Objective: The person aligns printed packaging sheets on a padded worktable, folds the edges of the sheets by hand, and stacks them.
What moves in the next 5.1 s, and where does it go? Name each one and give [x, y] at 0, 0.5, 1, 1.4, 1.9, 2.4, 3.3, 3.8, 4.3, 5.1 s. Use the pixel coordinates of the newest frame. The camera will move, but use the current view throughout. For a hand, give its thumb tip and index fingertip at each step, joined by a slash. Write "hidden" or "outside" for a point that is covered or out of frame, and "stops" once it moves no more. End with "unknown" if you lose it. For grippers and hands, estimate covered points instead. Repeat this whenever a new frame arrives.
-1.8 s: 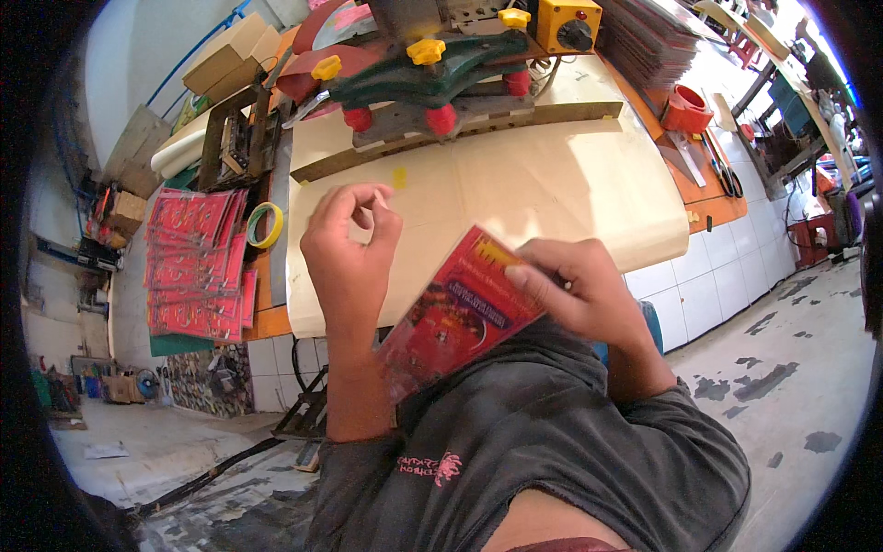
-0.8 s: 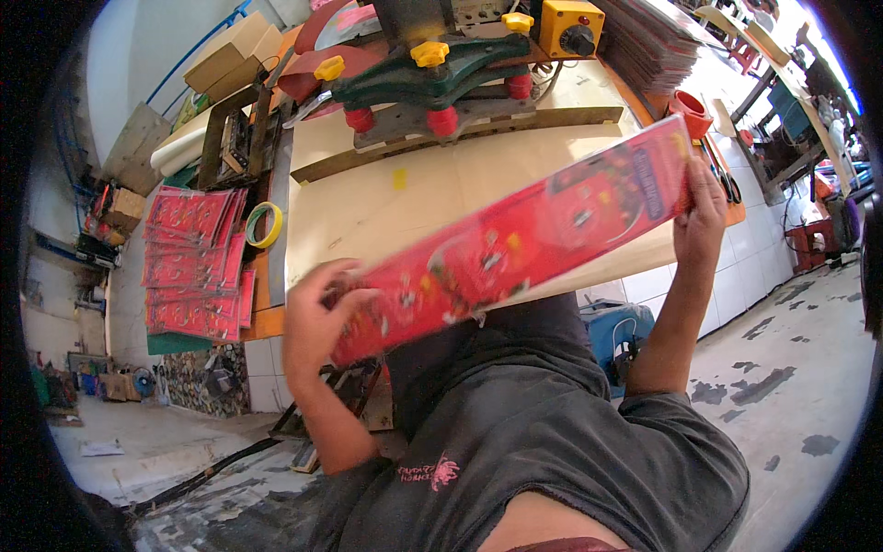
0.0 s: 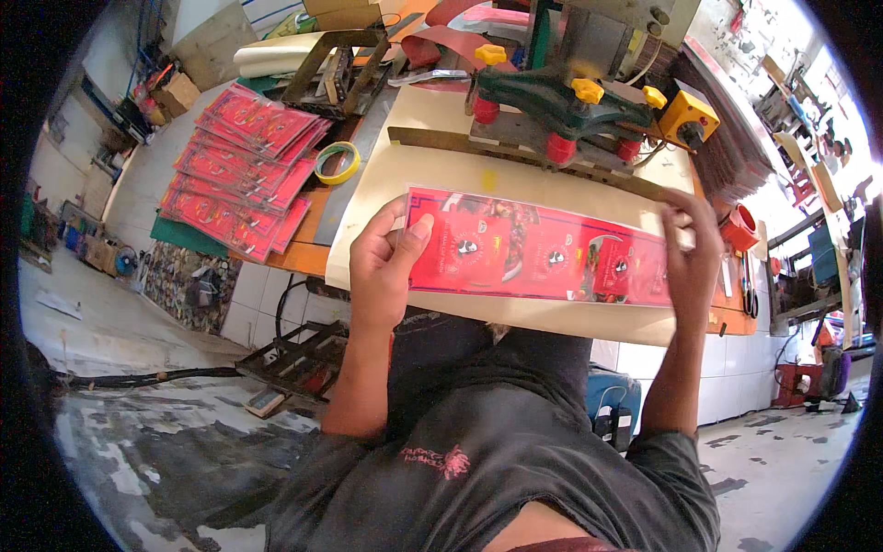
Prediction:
long red printed packaging sheet: [568, 259] [568, 261] [572, 261] [581, 263] [592, 260] [512, 252] [367, 229] [366, 228] [377, 234] [455, 230]
left hand: [424, 219]/[422, 195] [435, 225]/[427, 187] [440, 222]/[433, 182] [442, 222]/[443, 198] [447, 219]/[449, 201] [314, 235]/[304, 209] [174, 207]/[178, 188] [168, 208]/[173, 189] [199, 219]/[205, 207] [267, 213]/[274, 211]
right hand: [666, 218]/[668, 200] [431, 181]/[435, 164] [444, 182]/[450, 168] [457, 148]/[465, 137] [463, 165]/[463, 171] [649, 183]/[645, 171] [768, 225]/[764, 225] [594, 273]/[594, 261] [677, 266]/[673, 268] [634, 247]/[642, 240]

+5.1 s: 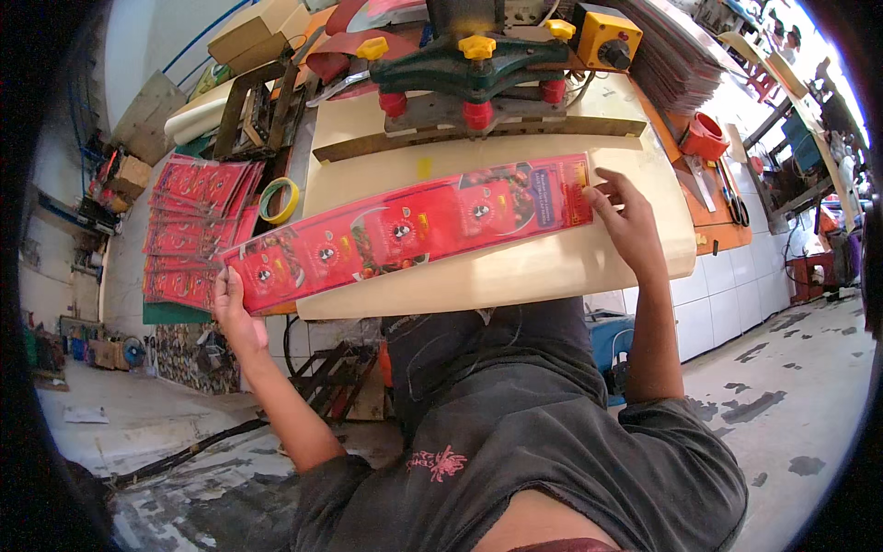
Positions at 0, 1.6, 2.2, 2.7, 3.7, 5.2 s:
long red printed packaging sheet: [397, 232] [460, 194] [459, 191] [432, 211] [381, 241] [295, 239]
left hand: [229, 272]/[236, 268] [237, 267]/[251, 232] [251, 267]/[259, 245] [232, 278]/[236, 263] [236, 278]/[241, 262] [287, 244]/[292, 220]
right hand: [589, 190]/[597, 179] [683, 179]/[667, 172] [690, 180]/[676, 163] [665, 188]/[646, 183] [609, 207]/[601, 214] [506, 251]/[467, 233]

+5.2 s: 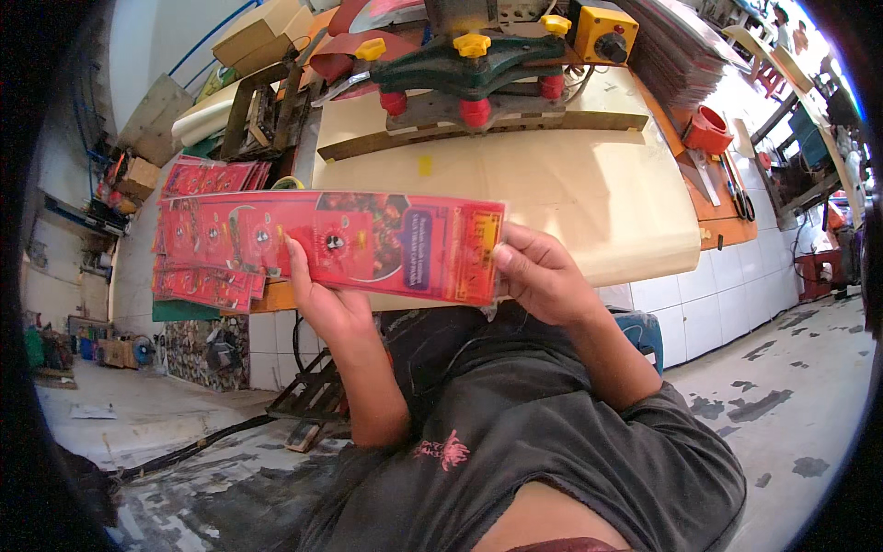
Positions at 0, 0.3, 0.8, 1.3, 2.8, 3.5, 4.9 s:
long red printed packaging sheet: [297, 237] [297, 231] [298, 226] [299, 231] [238, 293] [210, 187] [203, 184]
left hand: [290, 242]/[295, 219] [287, 234]/[294, 212] [298, 228]/[307, 208] [304, 235]/[316, 216] [232, 293]/[240, 276] [235, 186]/[223, 182] [299, 253]/[296, 230]
right hand: [504, 247]/[466, 230] [495, 274]/[453, 257] [492, 273]/[453, 255] [487, 250]/[460, 242] [537, 237]/[543, 253] [534, 239]/[541, 251] [732, 56]/[729, 64]

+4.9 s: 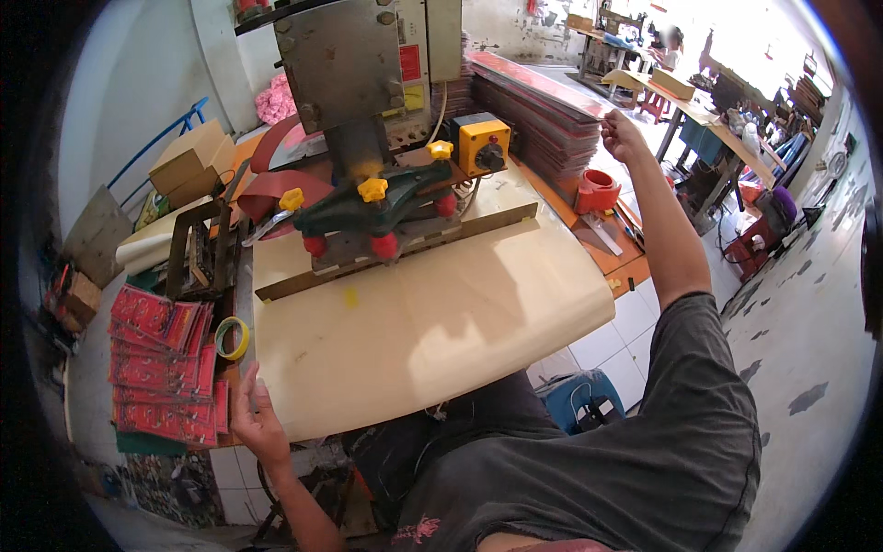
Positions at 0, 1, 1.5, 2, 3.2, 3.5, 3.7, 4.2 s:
long red printed packaging sheet: [541, 83] [527, 216] [432, 267] [430, 326] [407, 329] [433, 319] [422, 312] [414, 280]
left hand: [257, 385]/[250, 364] [415, 374]/[426, 351] [250, 392]/[266, 373] [229, 352]/[240, 341] [223, 347]/[231, 345] [239, 370]/[236, 364] [245, 369]/[248, 367] [265, 319]/[260, 311]
right hand: [608, 111]/[606, 120] [440, 394]/[429, 379] [609, 249]/[562, 243] [572, 240]/[556, 237] [566, 248]/[560, 254] [576, 272]/[573, 271] [564, 273]/[566, 280] [534, 243]/[532, 233]

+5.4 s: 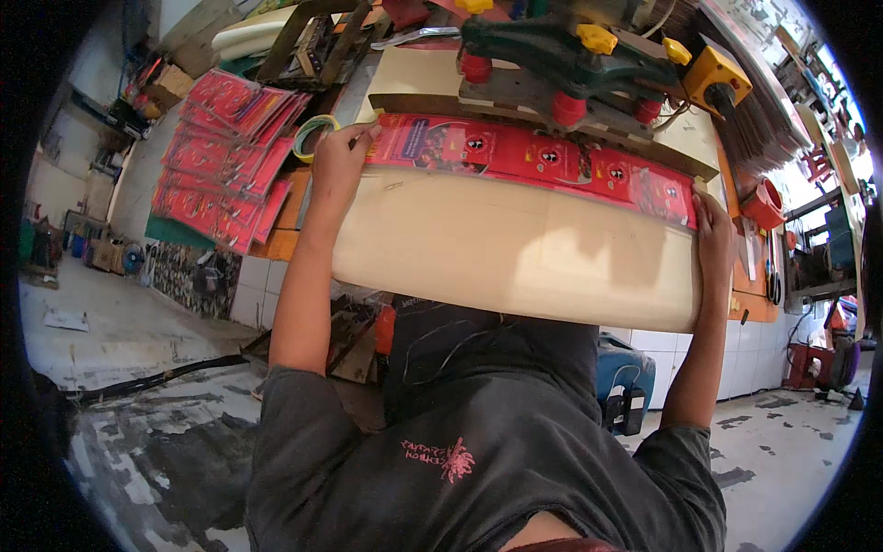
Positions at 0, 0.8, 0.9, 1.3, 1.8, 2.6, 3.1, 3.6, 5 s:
left hand: [379, 129]/[372, 125] [367, 139]/[362, 135] [368, 144]/[364, 140] [367, 152]/[365, 145] [366, 152]/[364, 146] [366, 152]/[363, 146] [367, 151]/[366, 146] [369, 151]/[363, 145] [371, 150]/[369, 140]
right hand: [700, 199]/[700, 191] [699, 210]/[698, 201] [699, 217]/[698, 207] [703, 226]/[700, 213] [702, 224]/[700, 212] [701, 225]/[700, 213] [702, 225]/[700, 213] [702, 225]/[700, 214] [698, 208]/[699, 202]

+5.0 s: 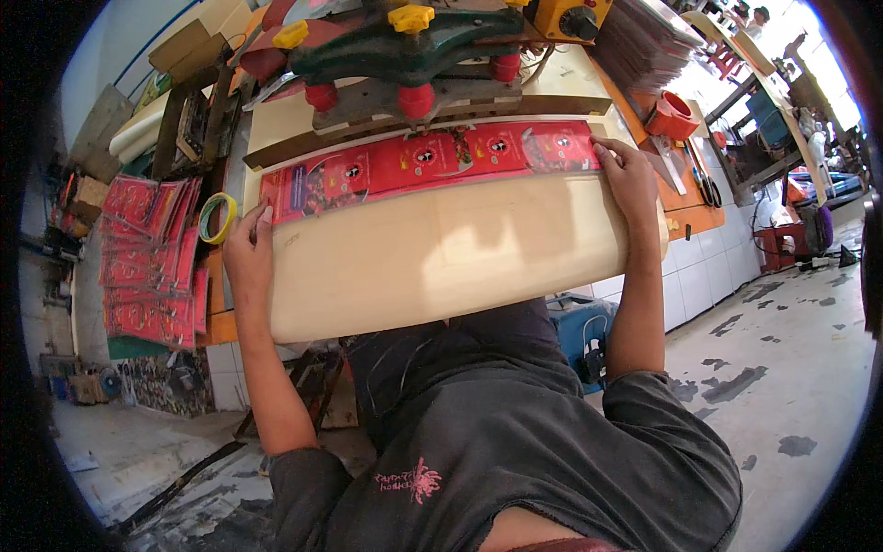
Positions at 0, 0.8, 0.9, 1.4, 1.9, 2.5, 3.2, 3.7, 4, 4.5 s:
long red printed packaging sheet: [433, 157] [440, 172] [440, 184] [422, 283] [434, 328] [431, 344] [425, 335] [434, 322] [564, 283] [601, 251]
thin clear plastic strip: hidden hidden hidden hidden hidden hidden hidden [319, 308] [265, 346] hidden
left hand: [265, 213]/[262, 204] [264, 218]/[257, 210] [254, 228]/[245, 220] [224, 349]/[216, 347] [434, 254]/[433, 220] [450, 232]/[446, 217] [432, 236]/[438, 239] [204, 272]/[219, 271] [138, 353]/[141, 346] [138, 387]/[139, 375]
right hand: [598, 147]/[599, 140] [619, 162]/[617, 158] [626, 174]/[623, 167] [608, 235]/[596, 218] [532, 268]/[516, 259] [518, 283]/[501, 268] [500, 302]/[482, 286] [555, 292]/[546, 282] [731, 199]/[725, 188] [765, 177]/[759, 161]

